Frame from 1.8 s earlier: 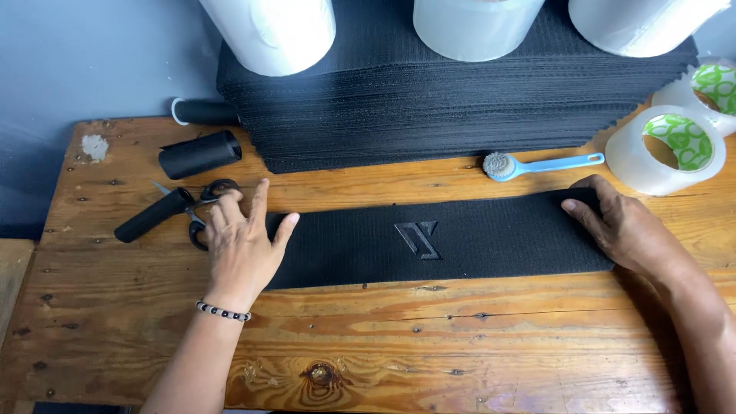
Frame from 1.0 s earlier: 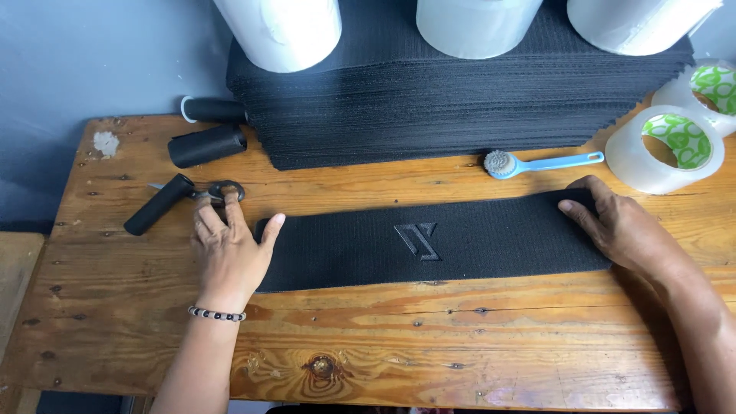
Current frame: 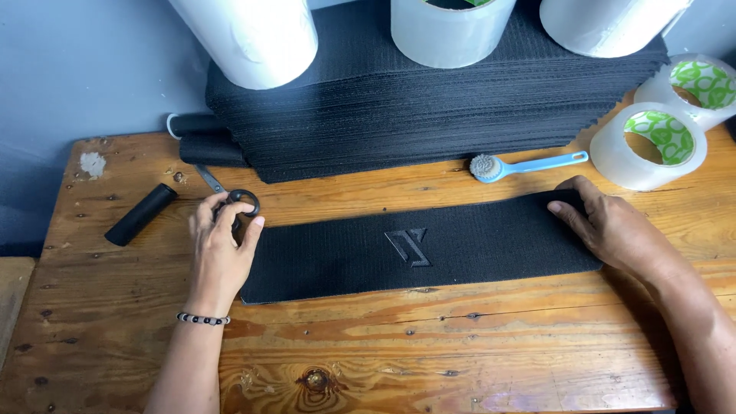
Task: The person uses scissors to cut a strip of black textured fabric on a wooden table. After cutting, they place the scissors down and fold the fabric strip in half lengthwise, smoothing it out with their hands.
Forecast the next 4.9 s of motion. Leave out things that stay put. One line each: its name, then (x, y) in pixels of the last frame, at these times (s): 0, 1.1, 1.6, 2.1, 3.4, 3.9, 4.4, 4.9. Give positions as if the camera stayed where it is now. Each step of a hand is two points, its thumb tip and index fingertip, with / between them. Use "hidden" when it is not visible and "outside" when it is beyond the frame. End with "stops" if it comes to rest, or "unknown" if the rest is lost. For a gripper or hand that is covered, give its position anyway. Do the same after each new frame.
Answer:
black textured fabric strips with logo cutout: (414, 247) (410, 252) (410, 243) (410, 252) (412, 274) (422, 263) (425, 250) (429, 237)
left hand: (259, 222)/(250, 211) (234, 214)/(240, 207) (228, 225)/(251, 205) (300, 234)/(305, 220) (303, 227)/(353, 225) (185, 223)/(301, 254) (219, 263)/(284, 218) (286, 255)/(289, 204)
right hand: (554, 210)/(570, 206) (553, 211)/(566, 207) (551, 210)/(563, 206) (548, 210)/(560, 208) (551, 208)/(558, 208) (563, 204)/(570, 203) (571, 201)/(583, 206) (574, 198)/(588, 193)

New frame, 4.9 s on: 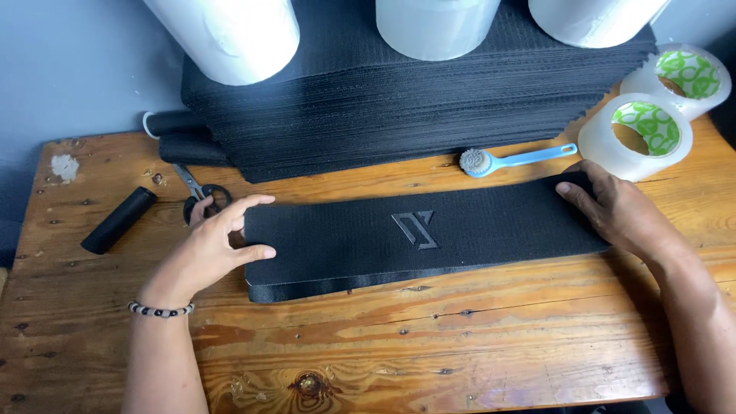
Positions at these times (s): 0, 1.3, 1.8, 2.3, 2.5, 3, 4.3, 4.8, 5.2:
left hand: (273, 255)/(275, 203) (256, 238)/(257, 184) (258, 241)/(263, 202) (257, 243)/(260, 208) (257, 243)/(263, 202) (256, 242)/(262, 218) (252, 231)/(262, 205) (248, 221)/(236, 224) (245, 222)/(242, 218)

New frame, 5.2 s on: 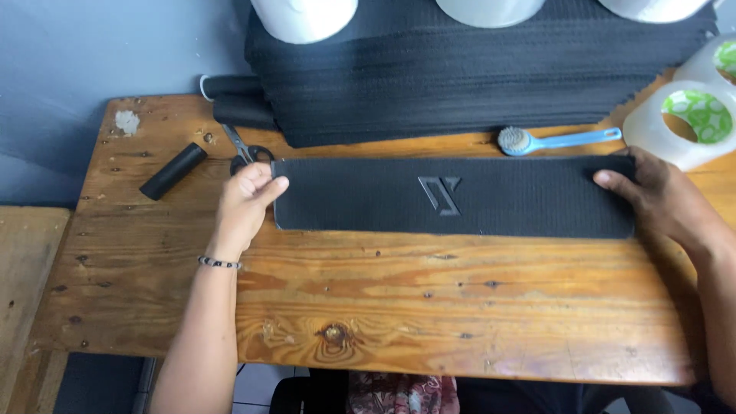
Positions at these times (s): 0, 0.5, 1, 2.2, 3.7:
black textured fabric strips with logo cutout: (449, 197) (446, 187) (446, 185) (459, 160) (462, 166)
left hand: (286, 182)/(285, 178) (276, 172)/(269, 161) (276, 169)/(274, 160) (286, 169)/(282, 161) (290, 176)/(282, 168)
right hand: (600, 175)/(611, 179) (604, 170)/(604, 171) (607, 181)/(604, 176) (638, 160)/(626, 147) (640, 165)/(634, 150)

